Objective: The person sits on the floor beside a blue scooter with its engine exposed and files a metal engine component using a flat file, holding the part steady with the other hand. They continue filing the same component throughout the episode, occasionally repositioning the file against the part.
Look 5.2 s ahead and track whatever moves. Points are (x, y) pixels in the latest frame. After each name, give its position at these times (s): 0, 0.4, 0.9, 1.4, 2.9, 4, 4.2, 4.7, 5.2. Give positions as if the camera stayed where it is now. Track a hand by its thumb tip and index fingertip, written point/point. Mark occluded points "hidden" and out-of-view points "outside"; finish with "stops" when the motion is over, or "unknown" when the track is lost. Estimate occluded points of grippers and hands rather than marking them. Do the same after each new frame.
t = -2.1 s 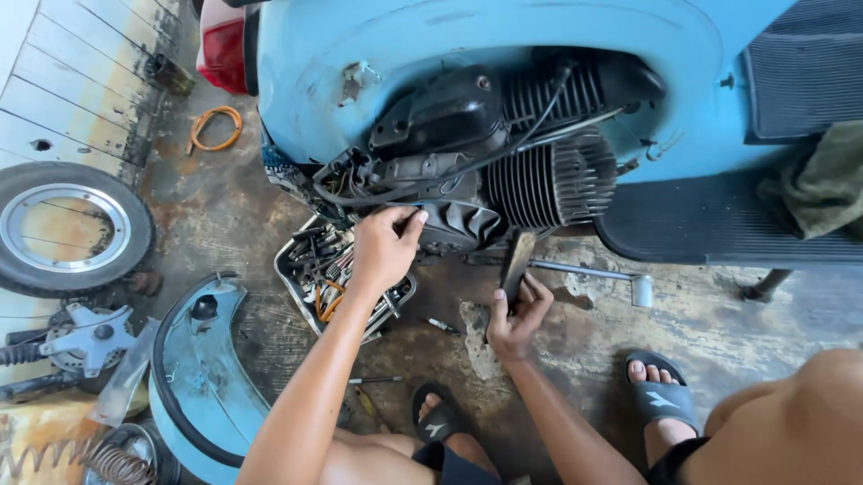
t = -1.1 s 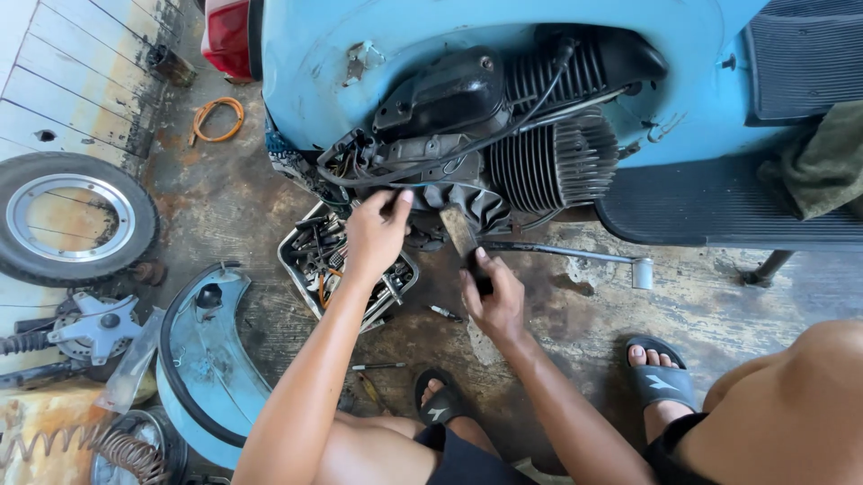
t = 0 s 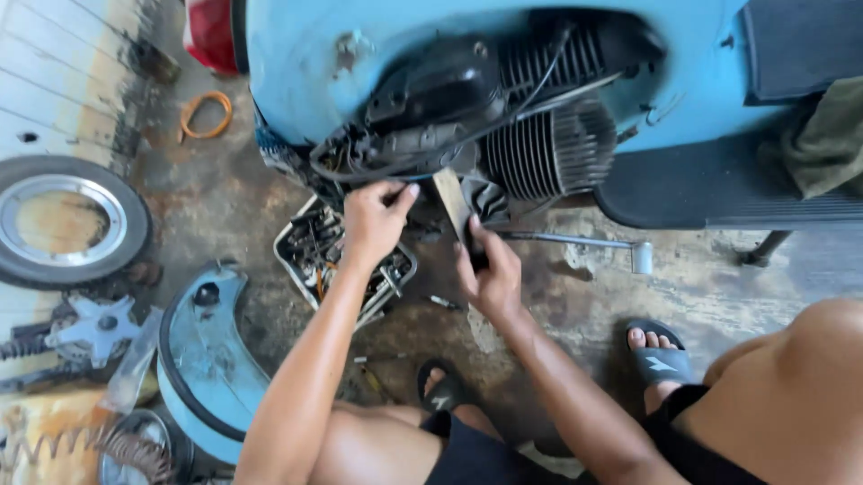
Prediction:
flat file with dark handle: (458, 216) (460, 215) (452, 218) (460, 231) (455, 221) (453, 227) (507, 220) (523, 226) (521, 228)
right hand: (457, 247)/(468, 223) (456, 243)/(467, 227) (450, 249)/(461, 233) (459, 260)/(468, 248) (451, 253)/(461, 238) (449, 256)/(460, 239) (493, 250)/(518, 238) (508, 250)/(537, 236) (506, 255)/(533, 240)

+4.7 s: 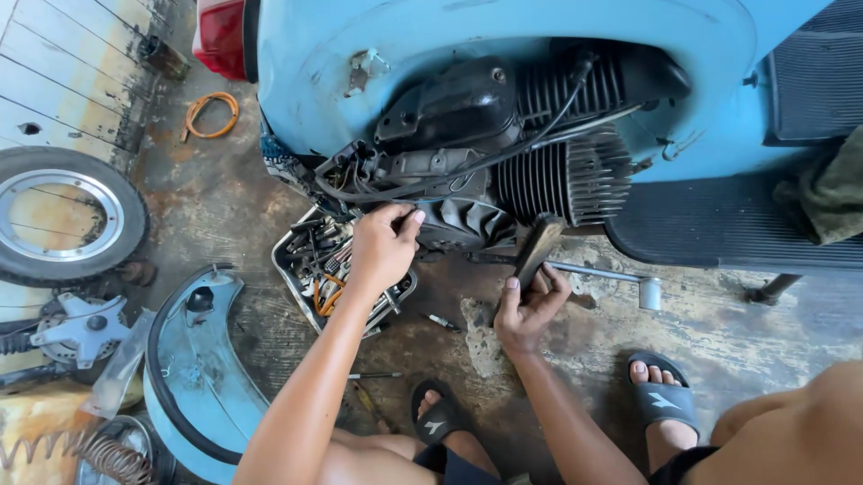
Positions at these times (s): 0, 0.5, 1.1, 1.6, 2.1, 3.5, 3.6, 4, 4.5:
flat file with dark handle: (534, 255) (532, 257) (484, 259) (474, 261) (490, 263) (489, 238) (486, 249) (484, 264) (486, 243)
left hand: (418, 218)/(416, 214) (421, 218)/(417, 213) (411, 207)/(411, 209) (389, 205)/(398, 218) (425, 207)/(412, 215) (452, 208)/(427, 214) (453, 206)/(427, 213) (450, 214)/(425, 224) (454, 217)/(429, 226)
right hand: (517, 279)/(548, 266) (515, 283)/(544, 270) (479, 285)/(502, 265) (469, 291)/(488, 267) (482, 290)/(505, 267) (473, 270)/(488, 247) (472, 282)/(485, 260) (475, 298)/(485, 276) (470, 274)/(484, 254)

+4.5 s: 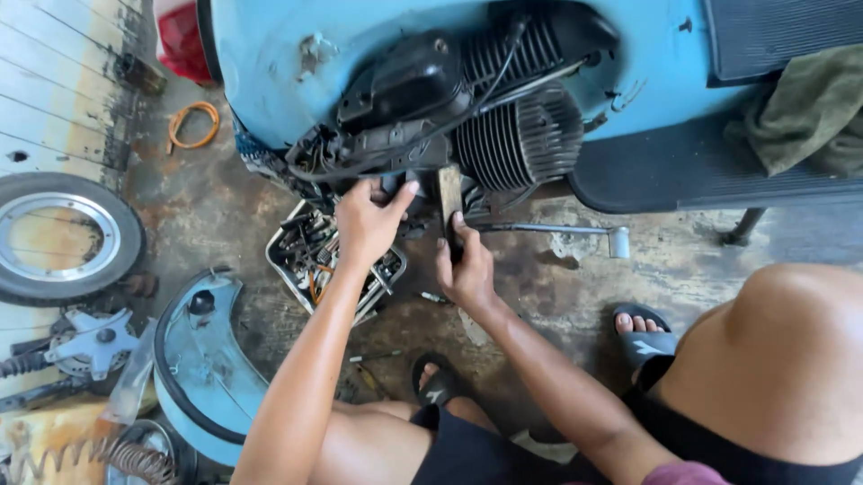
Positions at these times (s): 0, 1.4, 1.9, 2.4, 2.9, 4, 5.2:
flat file with dark handle: (452, 210) (452, 218) (451, 224) (450, 214) (451, 213) (453, 230) (453, 224)
right hand: (440, 242)/(450, 221) (442, 248)/(450, 229) (440, 254)/(450, 236) (440, 246)/(449, 228) (444, 241)/(450, 220) (444, 260)/(451, 240) (443, 252)/(452, 236)

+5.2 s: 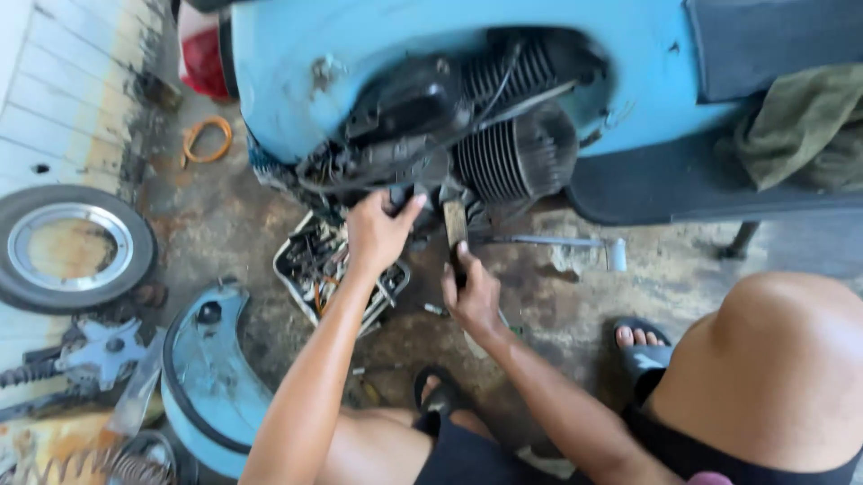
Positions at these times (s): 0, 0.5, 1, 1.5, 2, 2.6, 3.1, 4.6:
flat file with dark handle: (457, 241) (490, 225) (506, 240) (506, 242) (453, 248) (441, 216) (447, 238) (443, 230)
left hand: (422, 203)/(402, 216) (422, 207)/(398, 221) (419, 200)/(400, 211) (418, 201)/(402, 210) (396, 198)/(398, 201) (394, 195)/(399, 198) (395, 199)/(397, 205) (396, 199)/(403, 206)
right hand: (447, 268)/(456, 252) (472, 255)/(493, 239) (491, 267)/(513, 250) (489, 268)/(513, 249) (448, 277)/(456, 250) (439, 248)/(441, 224) (444, 270)/(445, 246) (442, 266)/(444, 240)

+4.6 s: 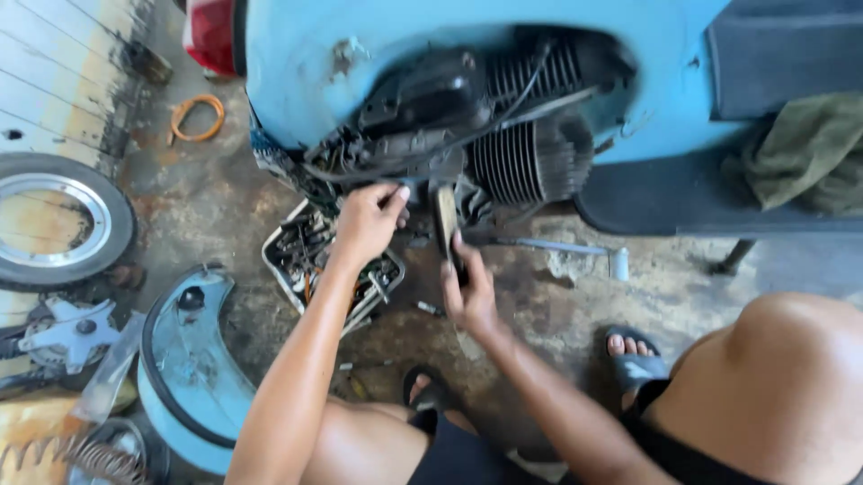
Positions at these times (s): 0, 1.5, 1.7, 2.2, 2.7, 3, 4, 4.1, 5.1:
flat file with dark handle: (449, 232) (444, 216) (450, 230) (446, 225) (448, 233) (504, 234) (510, 231) (507, 232) (425, 252)
left hand: (403, 197)/(408, 205) (404, 197)/(409, 204) (403, 197)/(407, 202) (404, 198)/(407, 203) (405, 200)/(408, 205) (403, 197)/(405, 202) (406, 194)/(407, 195) (404, 195)/(408, 199) (387, 201)/(388, 206)
right hand: (445, 268)/(449, 241) (438, 250)/(442, 226) (444, 263)/(447, 240) (438, 260)/(444, 235) (439, 261)/(444, 239) (485, 264)/(509, 243) (492, 259)/(519, 239) (493, 259)/(515, 238) (437, 301)/(440, 247)

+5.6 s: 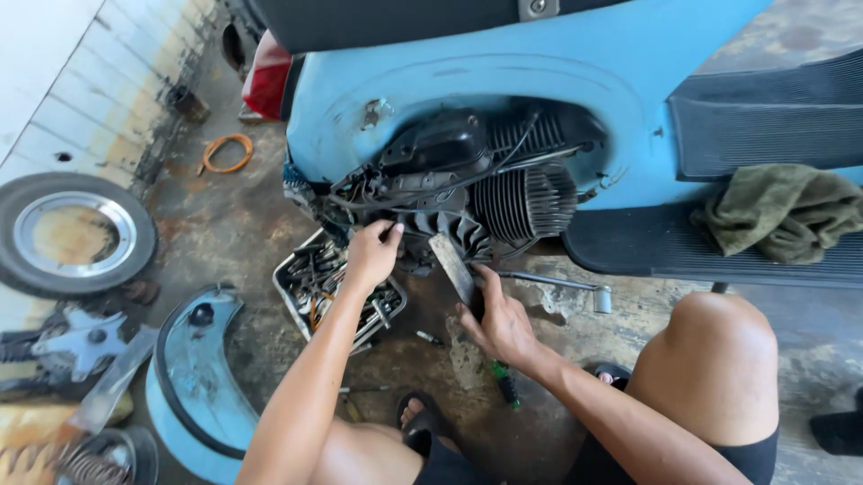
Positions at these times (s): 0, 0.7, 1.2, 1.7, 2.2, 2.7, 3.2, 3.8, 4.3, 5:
flat file with dark handle: (457, 272) (448, 288) (447, 273) (458, 257) (451, 261) (453, 255) (460, 269) (455, 251) (455, 258) (456, 261)
left hand: (401, 229)/(400, 233) (392, 221)/(386, 238) (403, 222)/(391, 235) (415, 222)/(402, 231) stops
right hand: (461, 306)/(473, 266) (460, 328)/(471, 287) (459, 302)/(471, 276) (463, 287)/(476, 269) (451, 284)/(446, 309) (458, 279)/(456, 305) (461, 292)/(460, 313) (457, 290)/(458, 254) (454, 298)/(457, 278) (454, 298)/(463, 279)

